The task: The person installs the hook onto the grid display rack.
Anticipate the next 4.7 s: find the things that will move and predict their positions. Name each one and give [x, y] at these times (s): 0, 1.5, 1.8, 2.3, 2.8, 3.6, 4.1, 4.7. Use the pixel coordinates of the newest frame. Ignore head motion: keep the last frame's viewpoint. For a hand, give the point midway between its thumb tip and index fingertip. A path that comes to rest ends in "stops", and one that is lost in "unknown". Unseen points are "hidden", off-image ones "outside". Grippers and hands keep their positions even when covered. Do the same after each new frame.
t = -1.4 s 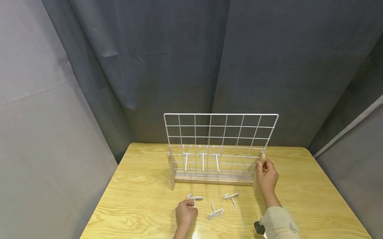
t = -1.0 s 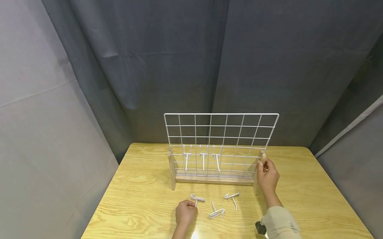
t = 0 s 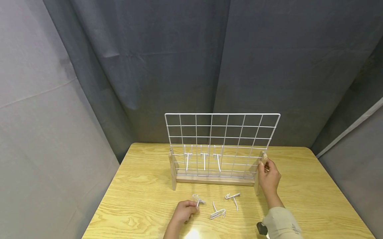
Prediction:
white metal display hook: [199, 201] [214, 189] [215, 187] [219, 178] [226, 173] [233, 159] [231, 155] [231, 154]
left hand: [204, 204] [221, 194] [222, 190] [225, 180] [231, 175] [239, 161] [238, 157] [238, 154]

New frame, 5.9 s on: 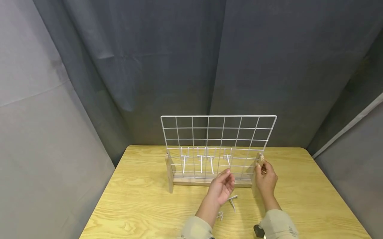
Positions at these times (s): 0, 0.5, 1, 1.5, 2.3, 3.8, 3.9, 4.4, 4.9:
left hand: [235, 169] [230, 178] [226, 185] [218, 189] [217, 198] [217, 210] [216, 212] [215, 219] [219, 218]

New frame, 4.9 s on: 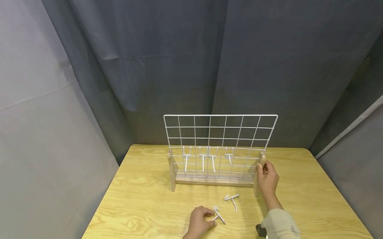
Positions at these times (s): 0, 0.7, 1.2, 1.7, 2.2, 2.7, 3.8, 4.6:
white metal display hook: [218, 216] [219, 212] [221, 203] [227, 197] [235, 187] [235, 177] [241, 157] [243, 156]
left hand: [220, 216] [222, 214] [226, 206] [232, 199] [240, 190] [241, 179] [246, 159] [249, 156]

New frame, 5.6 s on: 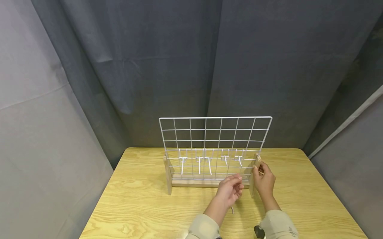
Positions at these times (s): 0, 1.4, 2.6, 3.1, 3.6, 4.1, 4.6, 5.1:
white metal display hook: [232, 210] [232, 210] [227, 199] [227, 199] [230, 200] stops
left hand: [245, 175] [237, 200] [234, 204] [232, 203] [232, 203] [234, 203] [237, 202] [237, 200]

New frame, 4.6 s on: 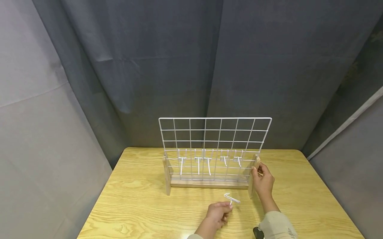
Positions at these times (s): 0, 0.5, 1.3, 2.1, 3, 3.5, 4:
white metal display hook: [232, 199] [231, 199] [234, 183] [235, 174] [248, 161] [248, 158] [249, 156]
left hand: [236, 203] [235, 200] [238, 185] [239, 176] [252, 165] [253, 160] [255, 158]

